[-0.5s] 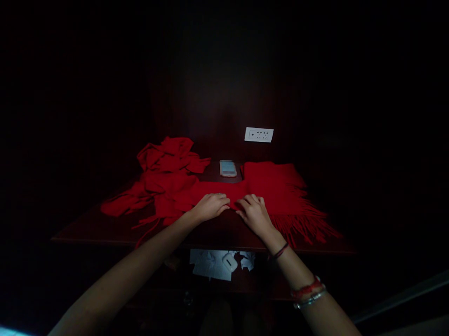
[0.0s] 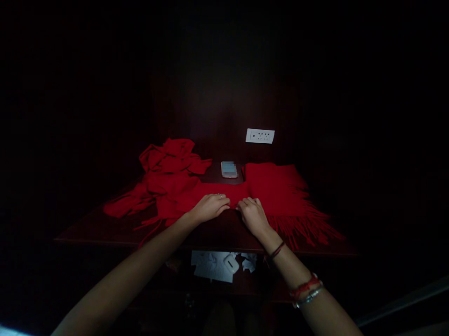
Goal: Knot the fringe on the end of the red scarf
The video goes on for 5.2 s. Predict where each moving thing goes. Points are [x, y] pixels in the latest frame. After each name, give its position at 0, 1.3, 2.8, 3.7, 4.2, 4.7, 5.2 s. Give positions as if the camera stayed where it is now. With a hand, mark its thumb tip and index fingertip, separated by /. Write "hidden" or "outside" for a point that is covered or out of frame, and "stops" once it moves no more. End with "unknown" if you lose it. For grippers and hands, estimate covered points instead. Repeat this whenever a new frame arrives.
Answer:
red fringed scarf: [203, 191] [199, 189] [195, 186] stops
left hand: [229, 207]/[226, 206] [223, 203]/[222, 205] [213, 199]/[213, 199] [209, 196]/[210, 198] [208, 195]/[209, 196] stops
right hand: [238, 207]/[239, 209] [228, 206]/[229, 205] [222, 201]/[222, 203] [215, 201]/[216, 199] [215, 199]/[215, 199] [214, 198]/[215, 200] [211, 196]/[211, 198]

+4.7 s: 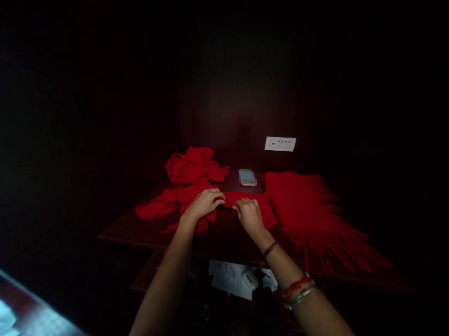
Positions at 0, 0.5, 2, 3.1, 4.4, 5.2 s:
left hand: [225, 201]/[226, 202] [226, 202]/[226, 204] [218, 201]/[219, 201] [220, 202]/[221, 203] [218, 198]/[220, 200] [201, 191]/[202, 189]
right hand: [235, 207]/[235, 208] [232, 205]/[232, 207] [229, 204]/[230, 206] [228, 205]/[227, 206] [225, 204]/[225, 203] [233, 199]/[232, 202]

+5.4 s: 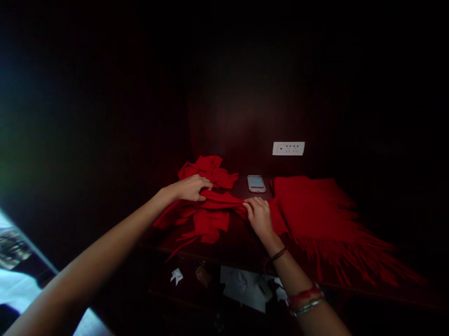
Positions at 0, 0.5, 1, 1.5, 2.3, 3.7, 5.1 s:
red fringed scarf: [219, 203] [212, 175] [208, 206] [216, 213] [213, 212] stops
left hand: [206, 196]/[207, 194] [190, 154]/[191, 146] [184, 182]/[183, 175] [198, 228]/[207, 212] [207, 236]/[226, 231] [215, 227]/[219, 231] [236, 231]/[239, 230]
right hand: [246, 202]/[244, 204] [253, 171]/[250, 174] [223, 207]/[222, 207] [254, 230]/[251, 211] [258, 241]/[257, 227] [253, 235]/[252, 235] [270, 235]/[266, 236]

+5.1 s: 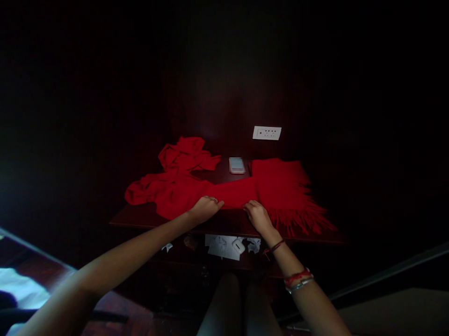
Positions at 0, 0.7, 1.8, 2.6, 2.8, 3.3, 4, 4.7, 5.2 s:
red fringed scarf: [196, 192] [196, 193] [197, 192] [195, 189] [195, 189] [194, 189] [199, 201] [208, 185] [231, 190]
left hand: [217, 207]/[220, 206] [222, 206]/[224, 208] [221, 204]/[221, 204] [215, 203]/[215, 204] [216, 203]/[215, 204] [217, 202]/[215, 203] [220, 186]/[219, 181] [237, 154]/[240, 153] [276, 165]/[279, 165]
right hand: [245, 208]/[242, 209] [253, 209]/[249, 208] [233, 205]/[233, 208] [228, 205]/[226, 205] [229, 204]/[228, 205] [229, 204]/[228, 204] [231, 209]/[227, 209] [256, 179]/[250, 176] [297, 196]/[288, 190]

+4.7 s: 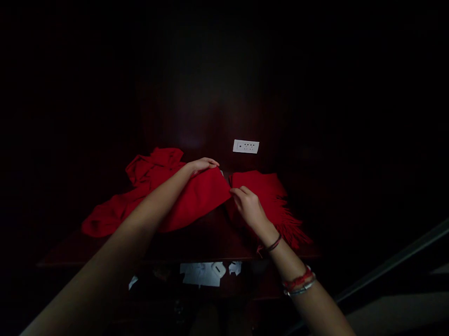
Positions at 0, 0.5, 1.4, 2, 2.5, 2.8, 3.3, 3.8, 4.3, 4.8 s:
red fringed scarf: [184, 203] [210, 207] [216, 211] [212, 201] [204, 205] [206, 208] [204, 208] [204, 210] [203, 209] [204, 204]
left hand: [217, 168]/[220, 167] [255, 179]/[258, 179] [259, 185]/[261, 182] [264, 189]/[262, 180] [246, 220]/[249, 208] [252, 219]/[255, 202] [246, 219]/[247, 204] [237, 226]/[249, 211] [239, 227]/[251, 212] [238, 216]/[246, 200]
right hand: [236, 196]/[229, 192] [276, 211]/[267, 205] [283, 217]/[280, 214] [283, 220]/[279, 218] [285, 215]/[282, 212] [278, 194]/[275, 192] [283, 212]/[279, 209] [281, 222]/[278, 219] [282, 219]/[279, 217] [282, 218]/[274, 213]

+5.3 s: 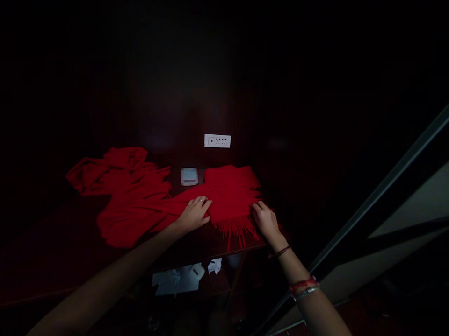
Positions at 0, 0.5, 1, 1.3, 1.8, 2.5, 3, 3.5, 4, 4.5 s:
left hand: [207, 213]/[212, 202] [199, 215]/[199, 201] [159, 207]/[172, 204] [176, 224]/[186, 216] [204, 219]/[212, 203] [198, 216]/[207, 206] [196, 214]/[202, 213] [195, 216]/[202, 217] [193, 223]/[199, 222] [228, 211]/[232, 200]
right hand: [255, 210]/[250, 206] [247, 212]/[240, 206] [240, 211]/[235, 207] [235, 214]/[232, 208] [240, 213]/[232, 207] [241, 209]/[237, 207] [243, 209]/[239, 207] [243, 213]/[238, 213] [241, 215]/[239, 216] [252, 206]/[247, 202]

